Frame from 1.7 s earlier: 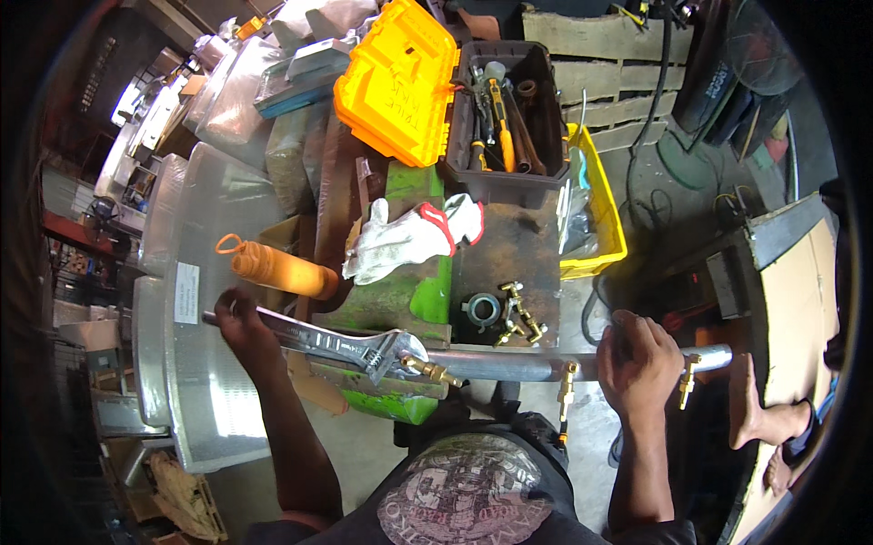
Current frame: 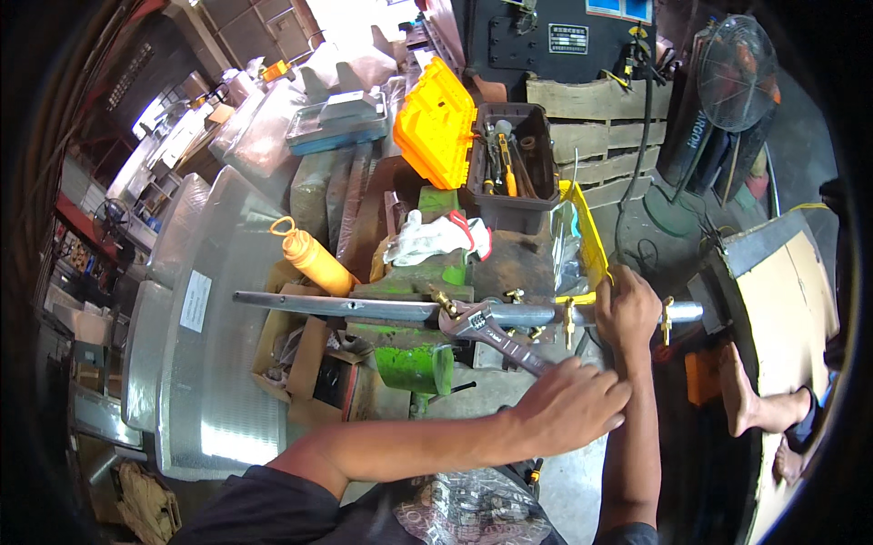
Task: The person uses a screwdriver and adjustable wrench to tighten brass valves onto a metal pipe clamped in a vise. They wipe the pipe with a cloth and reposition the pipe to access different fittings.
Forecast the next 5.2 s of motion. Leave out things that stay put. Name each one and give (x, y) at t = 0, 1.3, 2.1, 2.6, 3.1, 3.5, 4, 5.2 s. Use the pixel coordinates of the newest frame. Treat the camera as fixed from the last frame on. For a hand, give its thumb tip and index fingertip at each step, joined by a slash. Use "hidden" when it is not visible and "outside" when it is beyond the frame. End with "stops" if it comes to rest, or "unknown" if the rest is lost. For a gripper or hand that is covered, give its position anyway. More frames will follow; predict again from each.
large silver adjustable wrench: (521, 354) (392, 357) (374, 324) (373, 296) (411, 247) (422, 254) (444, 245) (453, 250)
brass valve with hose barb: (445, 302) (498, 309) (471, 342) (461, 352) (453, 321) (458, 326) (453, 318) (460, 329)
left hand: (619, 417)/(607, 396) (309, 371)/(300, 362) (293, 274)/(296, 270) (334, 219)/(333, 230) (398, 148)/(402, 162) (406, 164)/(407, 177) (458, 151)/(454, 162) (444, 158)/(451, 171)
right hand: (605, 279)/(612, 277) (622, 282)/(624, 282) (616, 291)/(619, 284) (616, 296)/(620, 286) (616, 286)/(621, 282) (618, 287)/(622, 288) (618, 291)/(623, 289) (633, 293)/(636, 290)

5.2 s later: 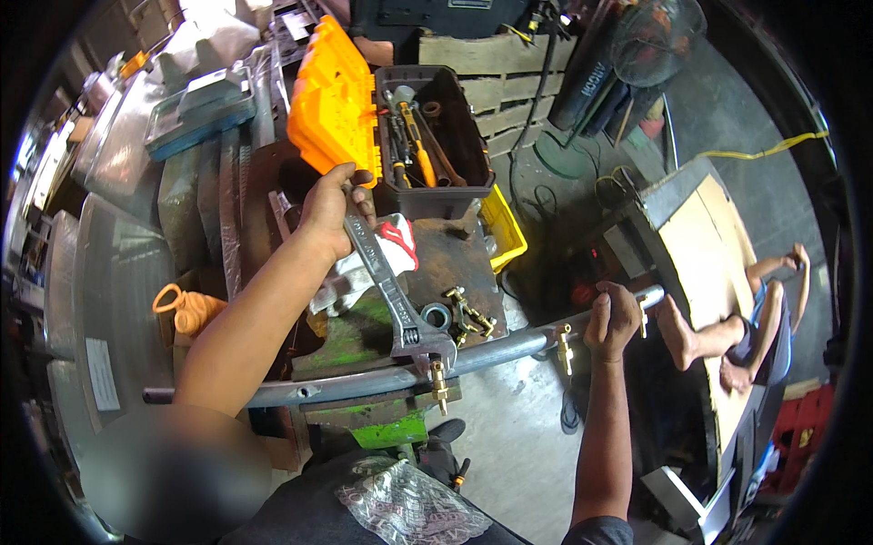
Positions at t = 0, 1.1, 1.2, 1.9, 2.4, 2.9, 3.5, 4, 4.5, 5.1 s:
large silver adjustable wrench: (386, 279) (373, 275) (375, 274) (371, 277) (372, 284) (381, 275) (322, 242) (487, 507) (740, 302) (503, 295)
left hand: (353, 162)/(365, 177) (314, 166)/(328, 185) (316, 166)/(328, 185) (311, 165)/(320, 188) (310, 175)/(315, 197) (348, 165)/(347, 178) (195, 114)/(220, 124) outside outside (420, 464)/(407, 454)
right hand: (601, 295)/(600, 288) (598, 286)/(595, 281) (597, 286)/(596, 282) (424, 404)/(464, 316) (432, 411)/(460, 323) (440, 425)/(459, 315) (446, 396)/(465, 312) (493, 443)/(411, 438) (729, 289)/(722, 272) (495, 308)/(496, 284)

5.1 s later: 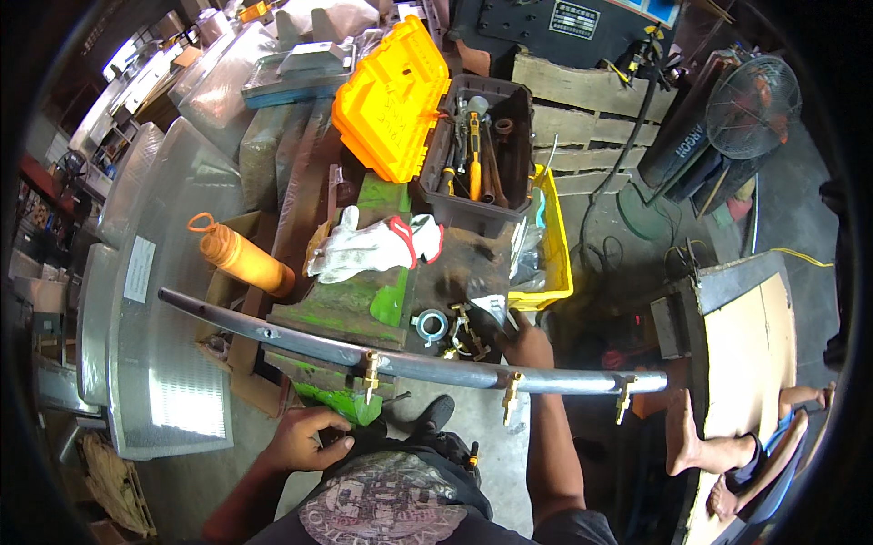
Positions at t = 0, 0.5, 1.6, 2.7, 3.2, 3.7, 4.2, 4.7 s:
large silver adjustable wrench: (510, 327) (478, 288) stops
brass valve with hose barb: hidden hidden hidden (357, 486) (276, 464) (268, 460) (270, 437) (264, 385)
left hand: (349, 444)/(343, 429) (342, 437)/(334, 429) (346, 428)/(345, 419) (346, 474)/(361, 442) (260, 453)/(273, 438) (243, 439)/(249, 426) (246, 436)/(257, 420) (254, 369)/(271, 376)
right hand: (501, 338)/(512, 315) (491, 327)/(495, 311) (490, 360)/(511, 342) (376, 480)/(387, 455) (297, 464)/(301, 442) (267, 458)/(287, 425) (262, 451)/(298, 394) (269, 390)/(251, 369)

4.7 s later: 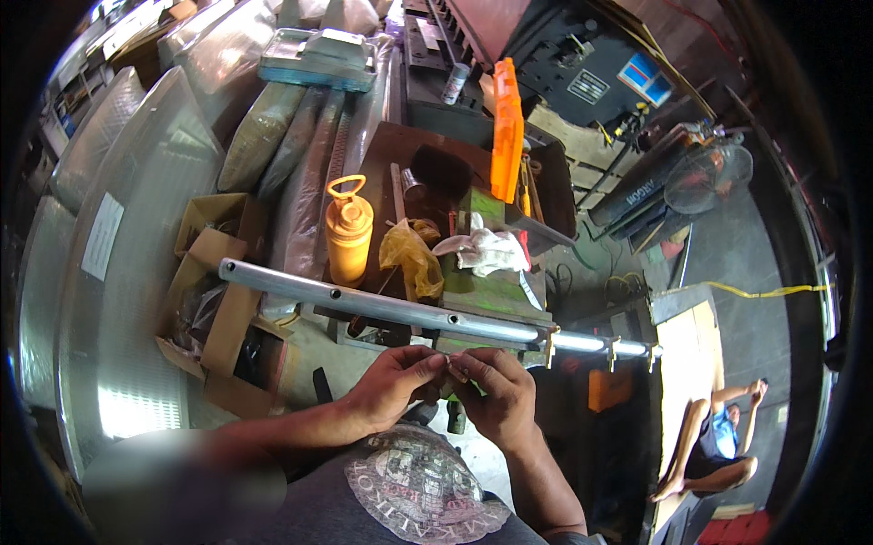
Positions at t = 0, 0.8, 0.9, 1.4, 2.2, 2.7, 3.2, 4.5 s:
brass valve with hose barb: (454, 373) (465, 319) (464, 319) (464, 314) (451, 335) (458, 324) (464, 315) hidden
left hand: (436, 359)/(449, 364) (422, 308)/(422, 288) (422, 308)/(422, 289) (421, 309)/(421, 290) (421, 308)/(422, 292) (419, 294)/(418, 276) (420, 298)/(419, 284) (348, 256)/(337, 255)
right hand: (454, 379)/(454, 357) (477, 330)/(465, 317) (477, 329)/(463, 317) (464, 321)/(470, 314) (477, 333)/(454, 308) (461, 316)/(458, 275) (487, 309)/(478, 286) (437, 350)/(411, 327)

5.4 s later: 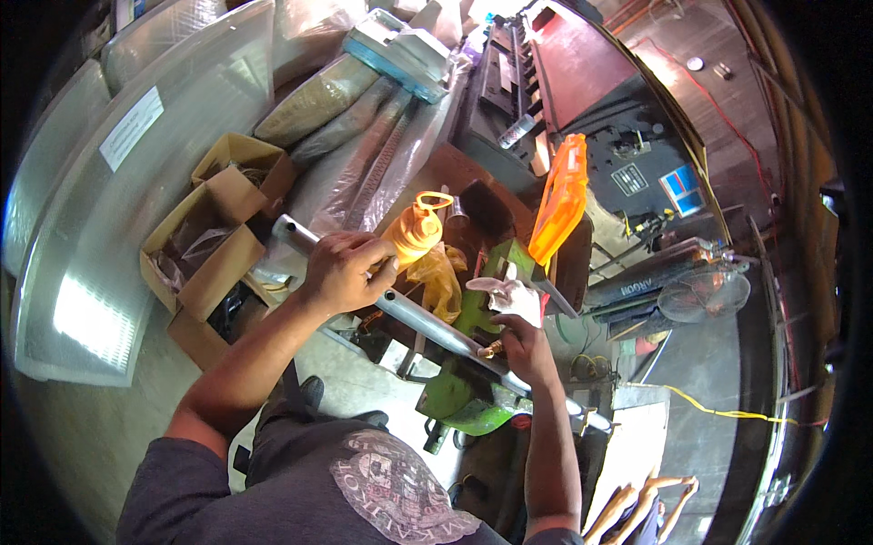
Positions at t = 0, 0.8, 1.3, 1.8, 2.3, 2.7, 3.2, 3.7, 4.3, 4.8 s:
large silver adjustable wrench: hidden hidden hidden hidden (522, 348) (522, 348) (511, 339) (509, 464) (498, 428) (479, 433)
left hand: (394, 261)/(386, 259) (400, 269)/(388, 268) (395, 260)/(388, 254) (393, 249)/(381, 247) (379, 245)/(378, 239) (339, 235)/(344, 224) (336, 232)/(337, 224) (360, 325)/(362, 322) (445, 419)/(442, 401) (437, 428)/(427, 424)
right hand: (506, 333)/(496, 318) (485, 401)/(456, 372) (463, 329)/(472, 318) (501, 327)/(501, 314) (459, 461)/(448, 452) (488, 382)/(495, 375) (500, 347)/(506, 347) (490, 473)/(495, 462) (464, 447)/(459, 430) (433, 447)/(438, 435)

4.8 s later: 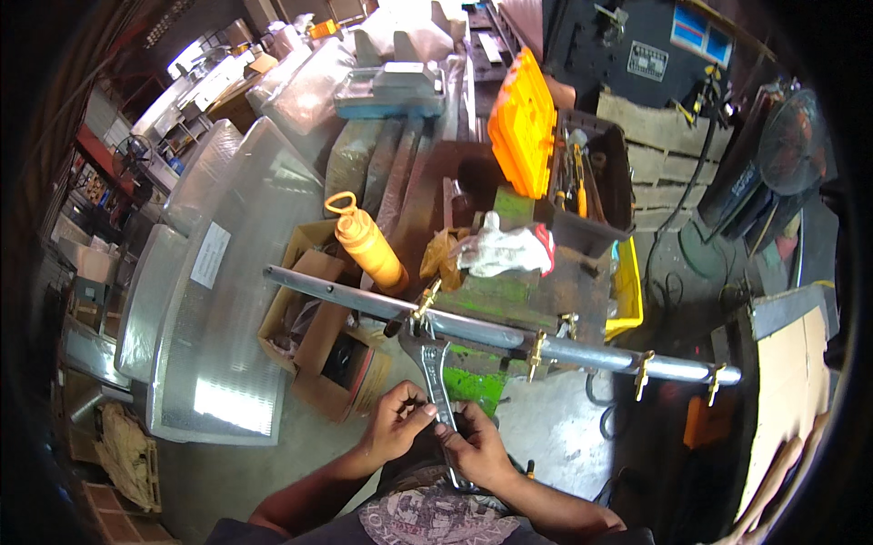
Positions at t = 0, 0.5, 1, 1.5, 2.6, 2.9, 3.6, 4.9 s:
large silver adjustable wrench: (442, 406) (399, 382) (358, 357) (358, 341) (336, 328) (333, 329) (321, 325) (353, 348)
brass valve with hose barb: (426, 300) (429, 299) (436, 315) (442, 310) hidden hidden hidden (431, 316)
orange water bottle with loop cap: (370, 248) (370, 248) (370, 248) (370, 245) (453, 140) (457, 139) (460, 139) (426, 126)
left hand: (430, 408)/(423, 405) (391, 451)/(386, 412) (325, 390)/(323, 369) (340, 367)/(341, 347) (342, 374)/(355, 360) (342, 373)/(352, 360) (337, 365)/(353, 352) (309, 365)/(306, 358)
right hand: (434, 430)/(442, 418) (379, 422)/(388, 406) (397, 414)/(392, 384) (367, 254)/(354, 172) (446, 116)/(470, 70) (446, 113)/(470, 78) (450, 101)/(474, 77) (429, 336)/(425, 293)

